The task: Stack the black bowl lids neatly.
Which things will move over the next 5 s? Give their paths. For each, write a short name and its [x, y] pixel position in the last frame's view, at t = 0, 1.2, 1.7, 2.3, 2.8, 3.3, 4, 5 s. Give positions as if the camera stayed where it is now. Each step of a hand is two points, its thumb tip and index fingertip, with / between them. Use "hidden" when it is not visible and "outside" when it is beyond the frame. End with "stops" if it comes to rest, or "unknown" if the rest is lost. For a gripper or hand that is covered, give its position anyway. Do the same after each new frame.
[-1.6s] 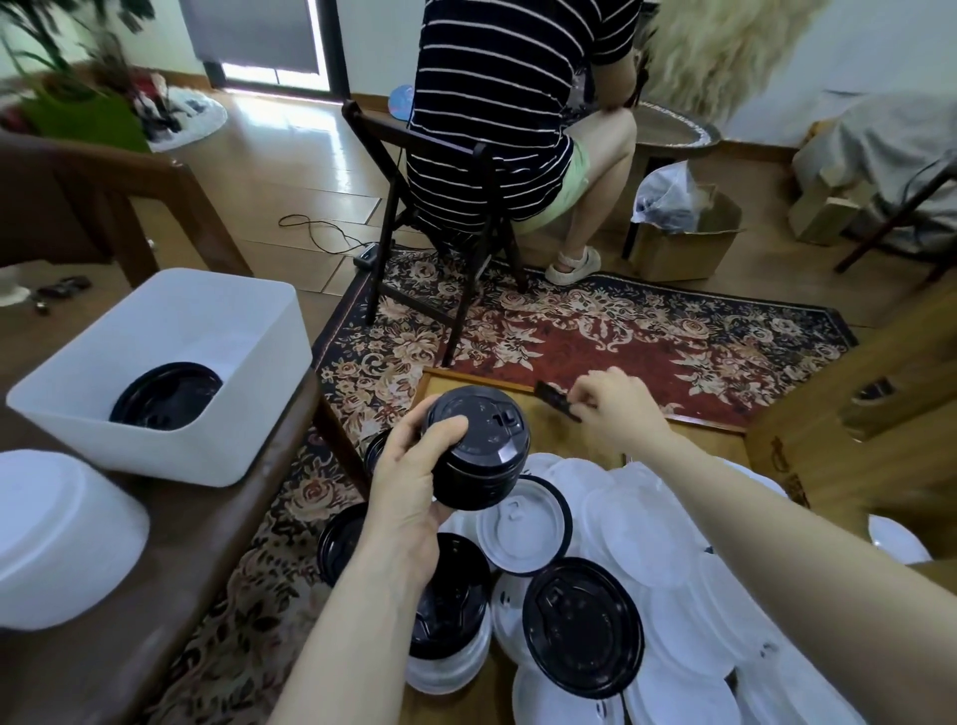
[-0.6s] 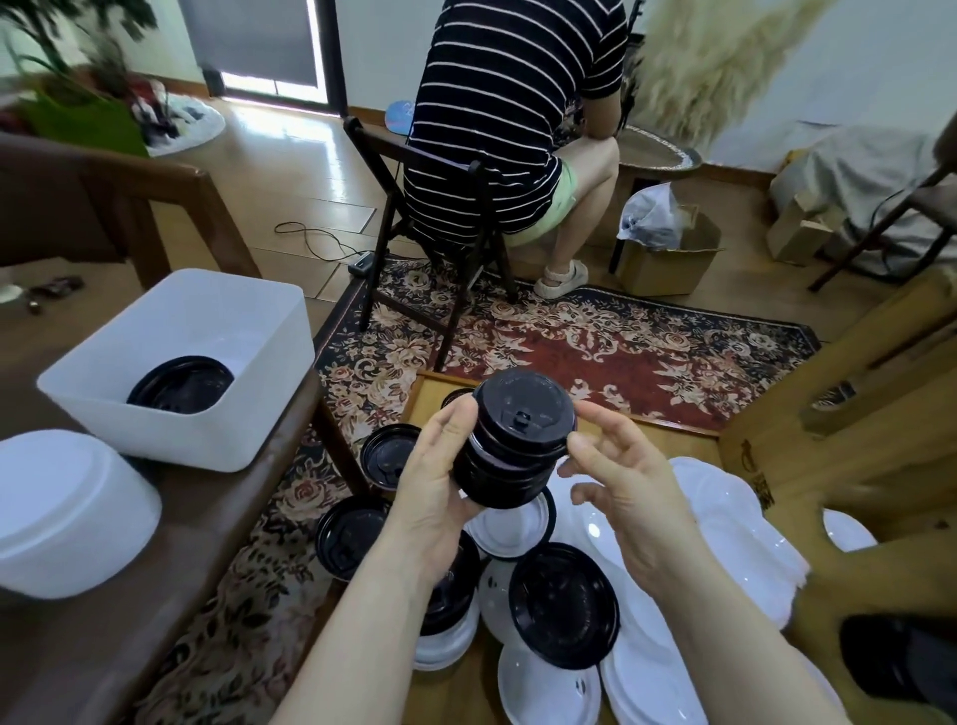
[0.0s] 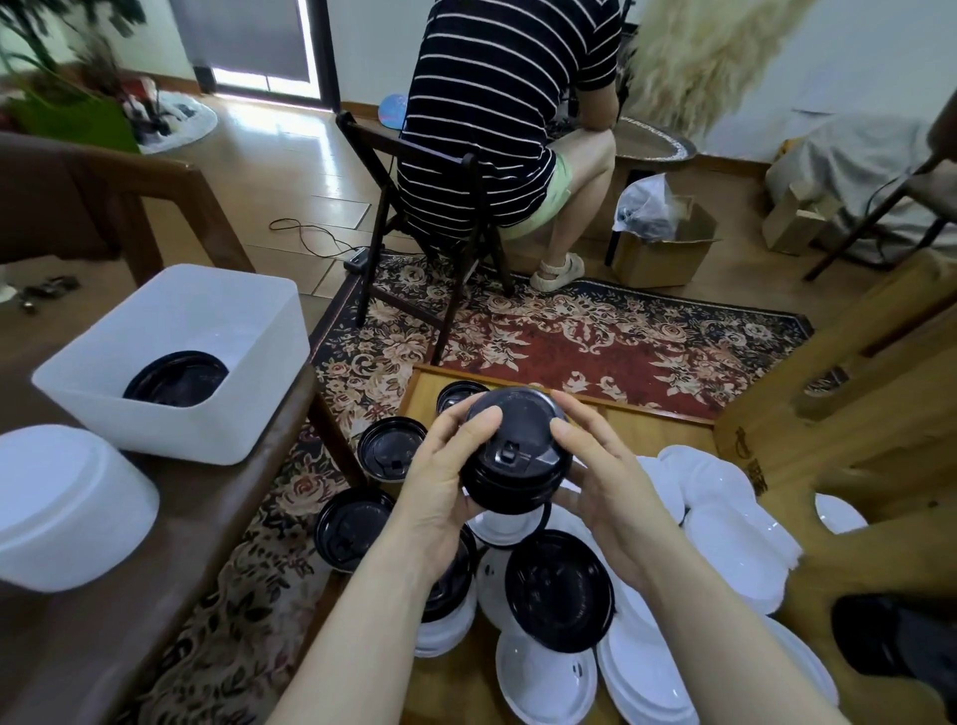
stack of black lids: [513, 453] [475, 478] [474, 477] [515, 497] [559, 522] [550, 553] [406, 543] [430, 541]
black lid: [558, 589] [558, 589] [562, 592] [639, 479] [592, 472] [559, 516] hidden hidden
black lid: hidden hidden hidden [569, 616] [569, 616] [569, 616] [569, 616] [569, 597]
white lid: hidden hidden hidden [560, 609] [560, 609] [560, 609] [560, 609] [577, 588]
left hand: [509, 418]/[502, 402] [470, 449]/[454, 416] [466, 446]/[448, 417] [513, 464]/[493, 430] [551, 473]/[540, 441] [523, 506]/[538, 475] [400, 509]/[382, 468] [427, 505]/[420, 471]
right hand: [549, 420]/[541, 392] [559, 679]/[559, 524] [561, 629]/[555, 599] [702, 495]/[665, 483] [649, 514]/[630, 500] [578, 552]/[586, 477] [595, 676]/[575, 630] [605, 620]/[609, 637]

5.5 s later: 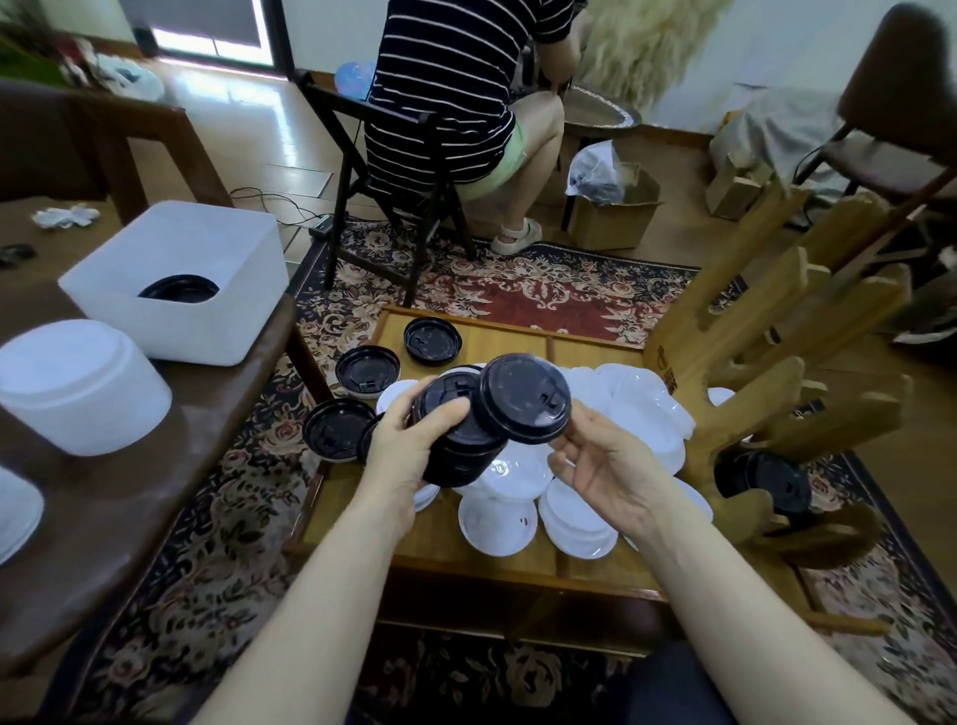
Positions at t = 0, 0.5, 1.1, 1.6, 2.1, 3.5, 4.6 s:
stack of black lids: [456, 431] [477, 448] [427, 418] [453, 425] [479, 437] [349, 358] [345, 343]
black lid: [525, 398] [534, 442] [579, 431] [597, 409] [526, 414] hidden hidden
left hand: [464, 402]/[446, 377] [498, 422]/[474, 387] [430, 385]/[405, 369] [455, 397]/[442, 377] [470, 377]/[486, 372] [318, 320]/[323, 320] [317, 300]/[321, 304]
right hand: [562, 406]/[548, 400] [506, 434]/[523, 420] [546, 419]/[583, 408] [566, 406]/[603, 383] [500, 440]/[530, 365] [444, 309]/[442, 296] [442, 344]/[438, 346]

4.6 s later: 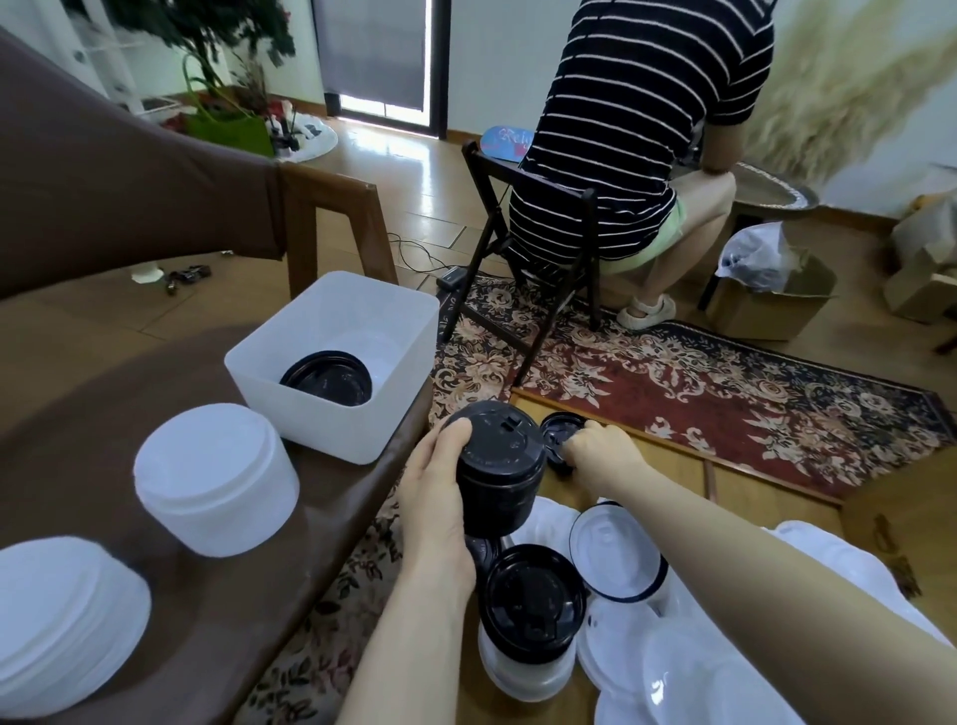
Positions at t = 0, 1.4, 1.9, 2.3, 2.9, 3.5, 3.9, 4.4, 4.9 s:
stack of black lids: [495, 468] [582, 533] [651, 567] [662, 555] [655, 554] [663, 551] [644, 547] [513, 487] [528, 488]
black lid: [564, 439] [654, 523] [680, 527] [679, 514] [660, 514] [668, 507] [649, 506] hidden hidden
left hand: [476, 415]/[472, 410] [602, 467]/[580, 453] [642, 505]/[636, 481] [621, 484]/[662, 498] [624, 491]/[658, 497] [684, 532]/[659, 474] [648, 511]/[631, 466] [505, 453]/[479, 417] [518, 450]/[500, 419]
right hand: [582, 454]/[574, 452] [681, 508]/[653, 477] [715, 513]/[684, 499] [701, 527]/[681, 483] [694, 534]/[699, 467] [734, 525]/[694, 474] [697, 539]/[680, 469] [621, 587]/[634, 500] [639, 578]/[636, 574]

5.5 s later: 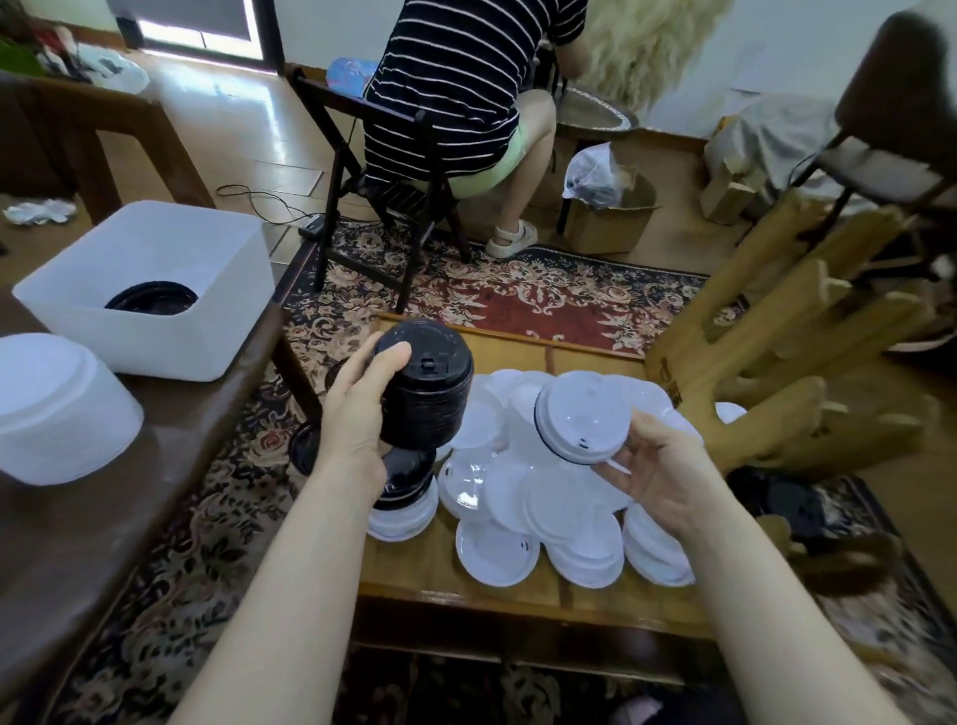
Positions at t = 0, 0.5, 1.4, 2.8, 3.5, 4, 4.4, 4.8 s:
stack of black lids: [422, 384] [436, 391] [431, 388] [499, 422] [509, 431] [504, 416] [482, 419] [370, 472]
black lid: [579, 425] [605, 444] [590, 467] [576, 390] [522, 403] [513, 384] [488, 387] [370, 449]
white lid: [583, 414] [605, 431] [573, 401] hidden hidden hidden hidden hidden
left hand: [414, 343]/[398, 330] [430, 351]/[412, 334] [422, 352]/[410, 334] [500, 385]/[484, 354] [523, 385]/[513, 367] [493, 378]/[490, 359] [463, 370]/[490, 384] [375, 432]/[387, 417]
right hand: [610, 411]/[595, 402] [605, 416]/[647, 405] [546, 422]/[604, 368] [567, 404]/[590, 342] [504, 416]/[511, 361] [542, 375]/[517, 357] [518, 375]/[493, 365] [394, 437]/[385, 408]

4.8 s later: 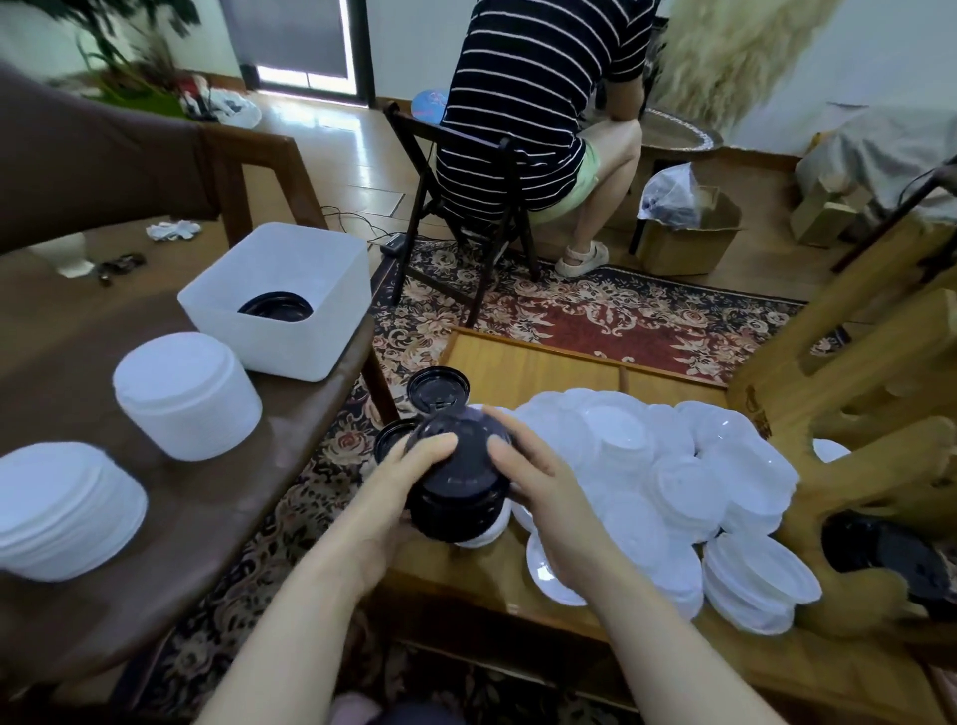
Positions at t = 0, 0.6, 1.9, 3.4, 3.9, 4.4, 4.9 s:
stack of black lids: [456, 475] [373, 572] [383, 549] [400, 548] [397, 549] [358, 557] [366, 544]
black lid: [469, 471] [462, 476] [394, 524] [393, 523] [389, 524] [349, 540] hidden
left hand: [465, 438]/[473, 425] [369, 543]/[357, 530] [353, 504]/[322, 497] [396, 505]/[381, 499] [389, 515]/[383, 499] [350, 521]/[341, 491] [350, 509]/[341, 488]
right hand: [481, 444]/[471, 416] [466, 506]/[462, 456] [438, 508]/[434, 528] [416, 516]/[422, 518] [411, 514]/[419, 501] [390, 534]/[383, 512] [411, 471]/[415, 461]

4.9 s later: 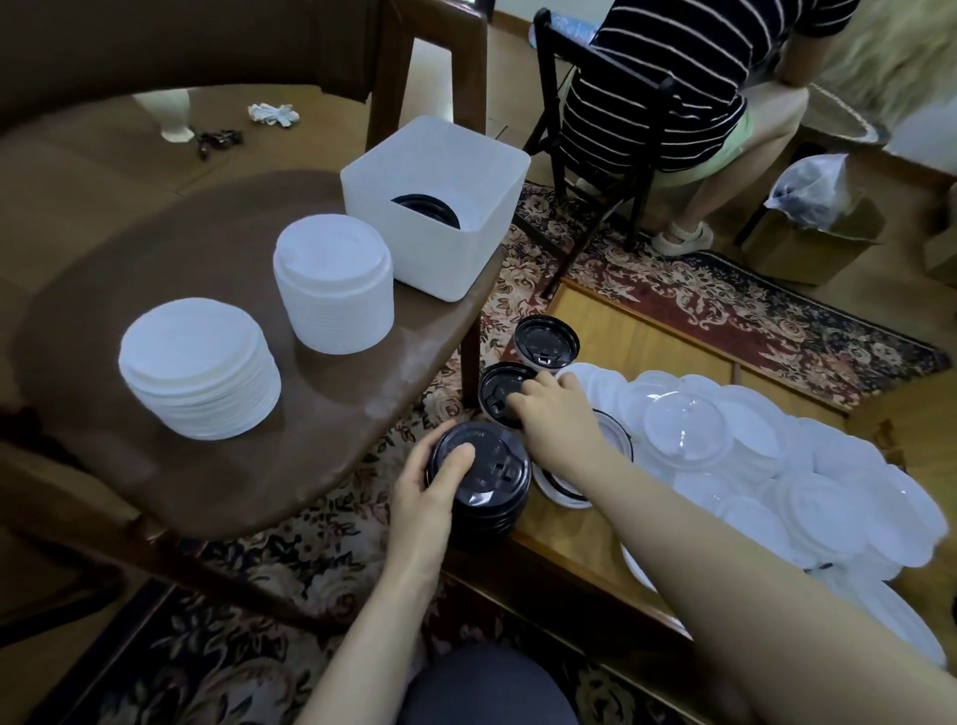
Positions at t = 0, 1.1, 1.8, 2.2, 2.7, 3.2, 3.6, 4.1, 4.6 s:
stack of black lids: [478, 481] [495, 485] [498, 480] [498, 479] [500, 475] [501, 473] [502, 473] [506, 486] [508, 477]
black lid: [508, 393] [552, 426] [502, 463] [500, 463] hidden hidden hidden hidden hidden
black lid: [546, 341] [546, 341] [546, 341] [546, 341] [546, 341] [549, 337] [582, 309] [544, 442] [511, 458]
left hand: [468, 442]/[461, 419] [461, 428]/[464, 408] [498, 443]/[488, 423] [508, 451]/[493, 416] [501, 451]/[492, 419] [501, 448]/[494, 419] [505, 448]/[499, 418] [472, 411]/[486, 402] [521, 440]/[494, 421]
right hand: [516, 418]/[519, 409] [600, 433]/[574, 422] [545, 461]/[544, 452] [543, 460]/[534, 450] [556, 354]/[554, 339] [564, 358]/[559, 366] [574, 325]/[592, 332] [581, 444]/[565, 442] [584, 466]/[586, 455]

